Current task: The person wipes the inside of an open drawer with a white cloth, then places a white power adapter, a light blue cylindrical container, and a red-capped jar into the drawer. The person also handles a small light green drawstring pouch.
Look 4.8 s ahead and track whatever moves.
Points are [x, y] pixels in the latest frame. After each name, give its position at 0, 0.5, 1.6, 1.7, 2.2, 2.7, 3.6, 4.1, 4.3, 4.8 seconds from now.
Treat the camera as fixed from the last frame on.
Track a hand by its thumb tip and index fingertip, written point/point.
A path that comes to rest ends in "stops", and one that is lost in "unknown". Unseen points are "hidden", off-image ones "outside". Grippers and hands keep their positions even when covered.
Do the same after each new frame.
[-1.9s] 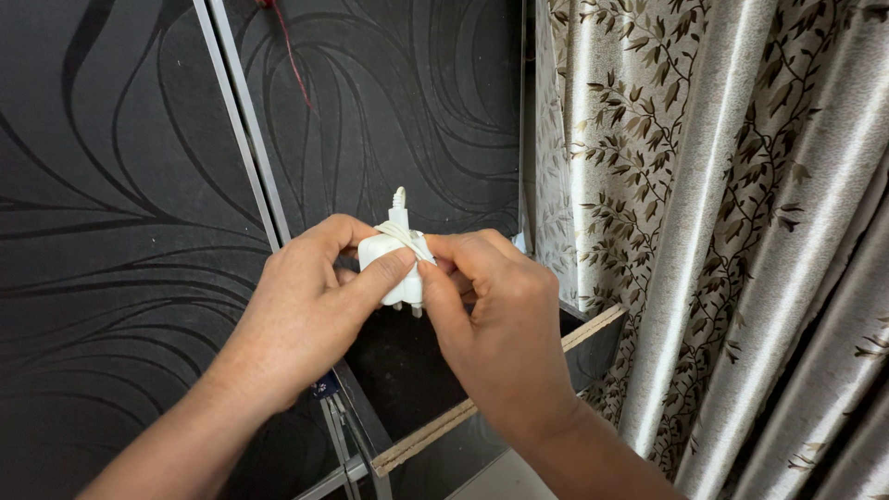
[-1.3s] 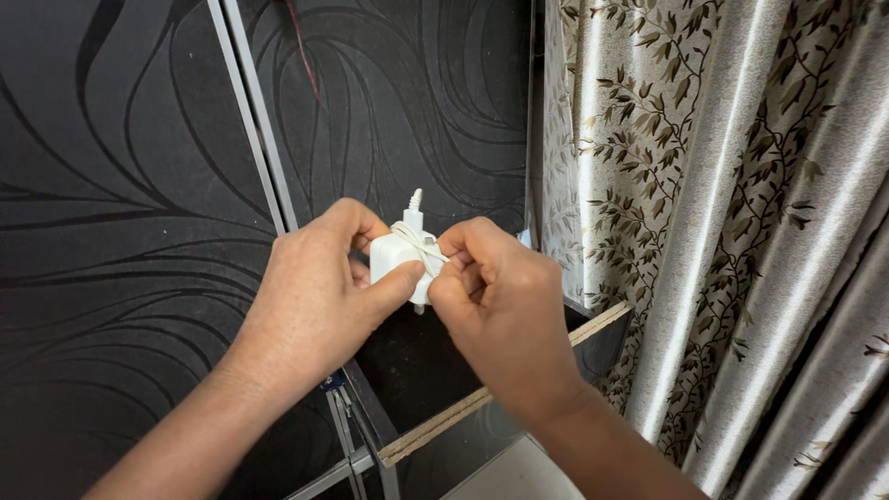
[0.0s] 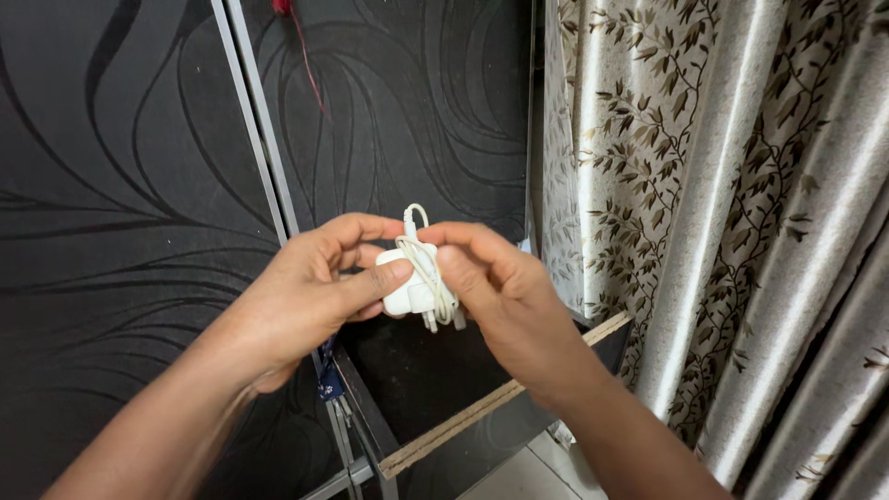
white power adapter with cable: [415, 282] [471, 285] [426, 426] [426, 434] [429, 439] [424, 438] [431, 426] stops
left hand: [403, 270]/[412, 244] [417, 256]/[406, 262] [438, 344]/[436, 374] [440, 344]/[438, 380] [444, 338]/[438, 361] [440, 332]/[425, 348] [428, 309]/[415, 349] [296, 375]/[316, 443] outside outside
right hand: [443, 254]/[415, 240] [449, 327]/[445, 261] [441, 436]/[424, 409] [445, 440]/[427, 417] [444, 445]/[428, 429] [430, 453]/[429, 430] [400, 398]/[398, 383] [256, 490]/[257, 489] outside outside

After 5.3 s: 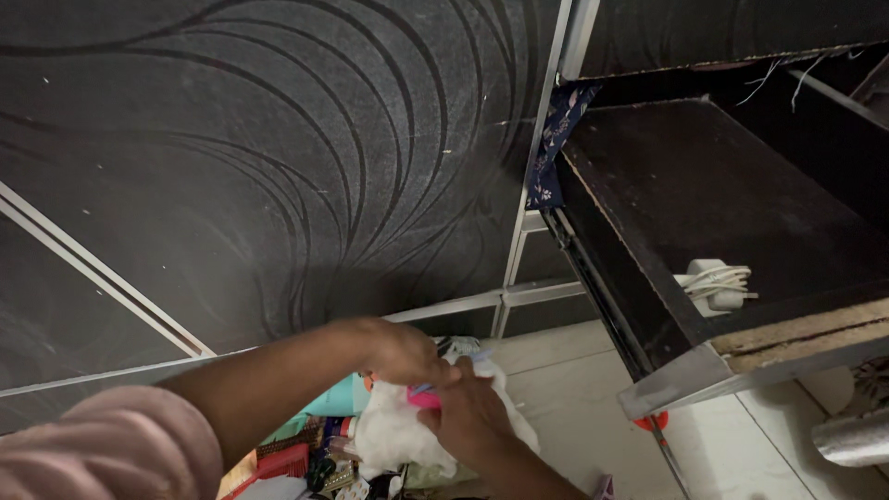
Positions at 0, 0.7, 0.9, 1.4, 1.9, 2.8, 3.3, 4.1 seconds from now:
light blue cylindrical container: [333, 399] [333, 399] [333, 399] [333, 399] [333, 399] [337, 408] [346, 373] [391, 452]
light blue container lid: hidden hidden hidden hidden hidden hidden [441, 330] [597, 356]
white cotton wad: [396, 431] [392, 435] [413, 442] [489, 414] stops
small pink case: [424, 399] [483, 419] [500, 410] [589, 418] stops
teal and orange box: hidden [370, 393] [379, 391] [386, 383] [391, 395] [444, 365] stops
left hand: [462, 375]/[432, 378] [412, 377]/[380, 388] [398, 378]/[375, 393] [412, 353]/[378, 377] [406, 377]/[385, 389] [407, 371]/[386, 382] [405, 413]/[434, 327] [472, 496]/[563, 366]
right hand: [426, 413]/[436, 376] [408, 470]/[404, 421] [429, 454]/[420, 421] [350, 442]/[348, 412] [328, 439]/[326, 407] [359, 432]/[372, 377] [420, 329]/[428, 311] outside/[549, 291]

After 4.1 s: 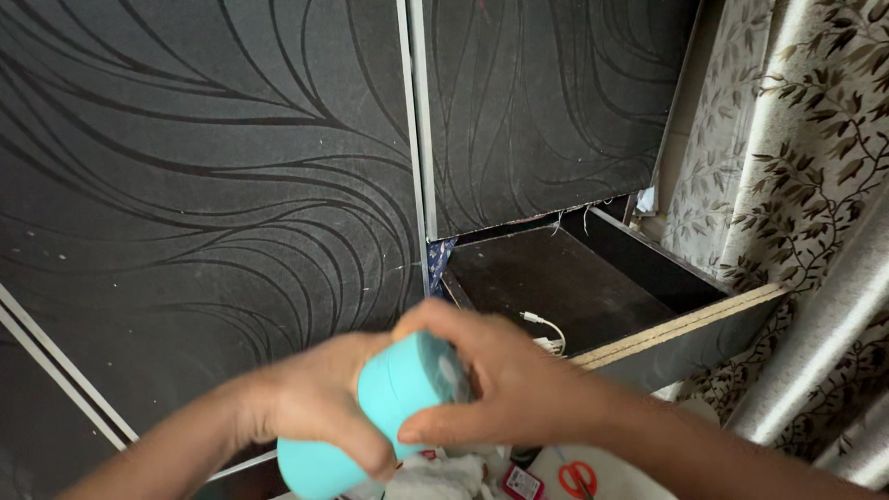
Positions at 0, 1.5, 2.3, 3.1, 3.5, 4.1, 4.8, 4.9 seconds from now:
light blue cylindrical container: [331, 451] [464, 306] [469, 297] [460, 281] [440, 291] [457, 288] [450, 299] [457, 307]
light blue container lid: [417, 382] [537, 273] [490, 264] [495, 264] [546, 203] [501, 237] [469, 262] [470, 260]
left hand: [377, 474]/[431, 402] [467, 357]/[455, 264] [495, 341]/[468, 253] [484, 330]/[457, 223] [476, 309]/[417, 235] [481, 329]/[446, 234] [483, 330]/[452, 238] [489, 333]/[458, 246]
right hand: [414, 443]/[400, 358] [548, 221]/[495, 246] [474, 279]/[457, 224] [483, 325]/[454, 230] [573, 151]/[511, 207] [479, 261]/[475, 196] [444, 292]/[448, 215] [444, 284]/[451, 210]

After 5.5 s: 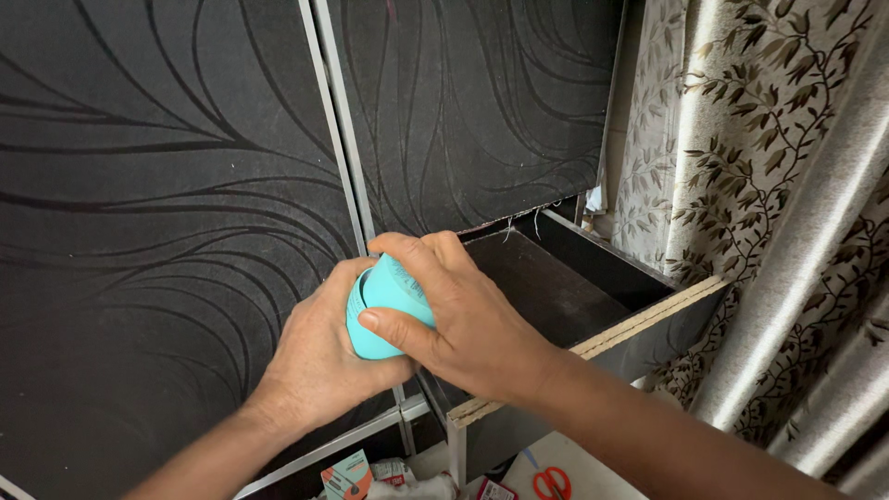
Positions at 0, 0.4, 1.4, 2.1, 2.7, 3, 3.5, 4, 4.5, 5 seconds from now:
light blue cylindrical container: [367, 328] [369, 330] [516, 353] outside hidden hidden hidden hidden hidden hidden
light blue container lid: [396, 294] [401, 292] [537, 256] outside hidden hidden hidden hidden hidden hidden
left hand: [418, 359]/[386, 267] [413, 361]/[382, 266] [577, 368]/[517, 264] outside/[665, 422] [575, 492]/[553, 431] outside outside outside outside outside
right hand: [368, 323]/[377, 247] [377, 317]/[381, 248] [528, 348]/[505, 221] [758, 468]/[716, 410] [552, 468]/[544, 452] outside outside/[391, 492] outside outside outside

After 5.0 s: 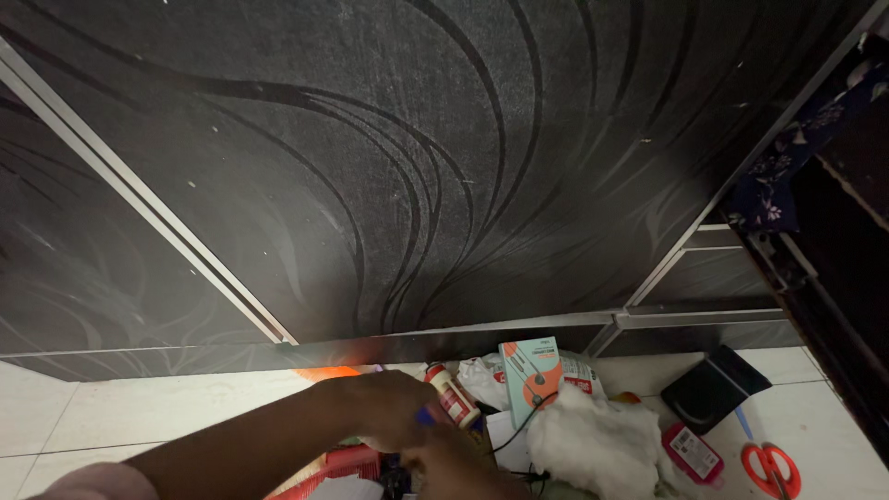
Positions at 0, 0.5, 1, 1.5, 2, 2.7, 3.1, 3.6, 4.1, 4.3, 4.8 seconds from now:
red-capped jar: [451, 396] [451, 396] [451, 396] [444, 391] [467, 451] hidden hidden hidden hidden hidden hidden
gold jeweled keychain: [409, 453] [411, 437] [400, 442] [395, 460] [376, 476] [625, 461] outside outside outside hidden hidden
left hand: [430, 444]/[431, 419] [400, 436]/[390, 419] [383, 444]/[405, 414] [351, 439]/[386, 450] [394, 458]/[411, 439] [639, 340]/[688, 325] outside outside [807, 375]/[822, 346] outside outside
right hand: [415, 488]/[407, 444] [408, 486]/[387, 404] [427, 422]/[417, 413] [428, 447]/[422, 415] [442, 433]/[451, 411] [741, 349]/[690, 328] unknown

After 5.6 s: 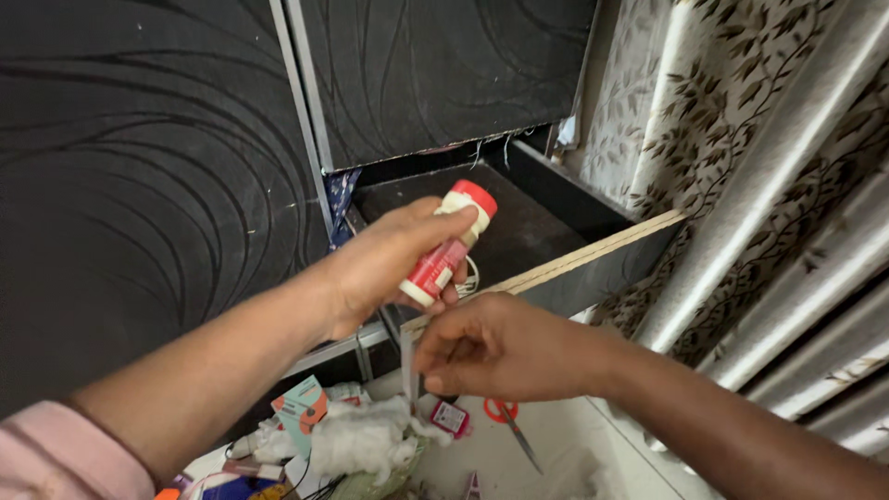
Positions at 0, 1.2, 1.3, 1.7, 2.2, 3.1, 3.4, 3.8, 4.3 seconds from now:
red-capped jar: [447, 244] [348, 264] [340, 248] [336, 177] [382, 281] [356, 267] [347, 262] [342, 292] [344, 246]
white cloth: hidden hidden hidden [465, 348] [390, 206] [340, 308] [459, 274] [382, 284] [437, 278]
left hand: [468, 209]/[466, 240] [353, 216]/[377, 258] [345, 203]/[368, 244] [324, 115]/[358, 172] [374, 199]/[421, 212] [325, 213]/[372, 218] [398, 294]/[389, 268] [381, 318]/[380, 272] [349, 197]/[368, 213]
right hand: [428, 399]/[419, 389] outside/[395, 482] outside/[398, 485] [504, 340]/[484, 290] [345, 204]/[408, 138] [312, 297]/[351, 220] [479, 195]/[465, 179] [348, 255]/[351, 222] [431, 192]/[411, 200]

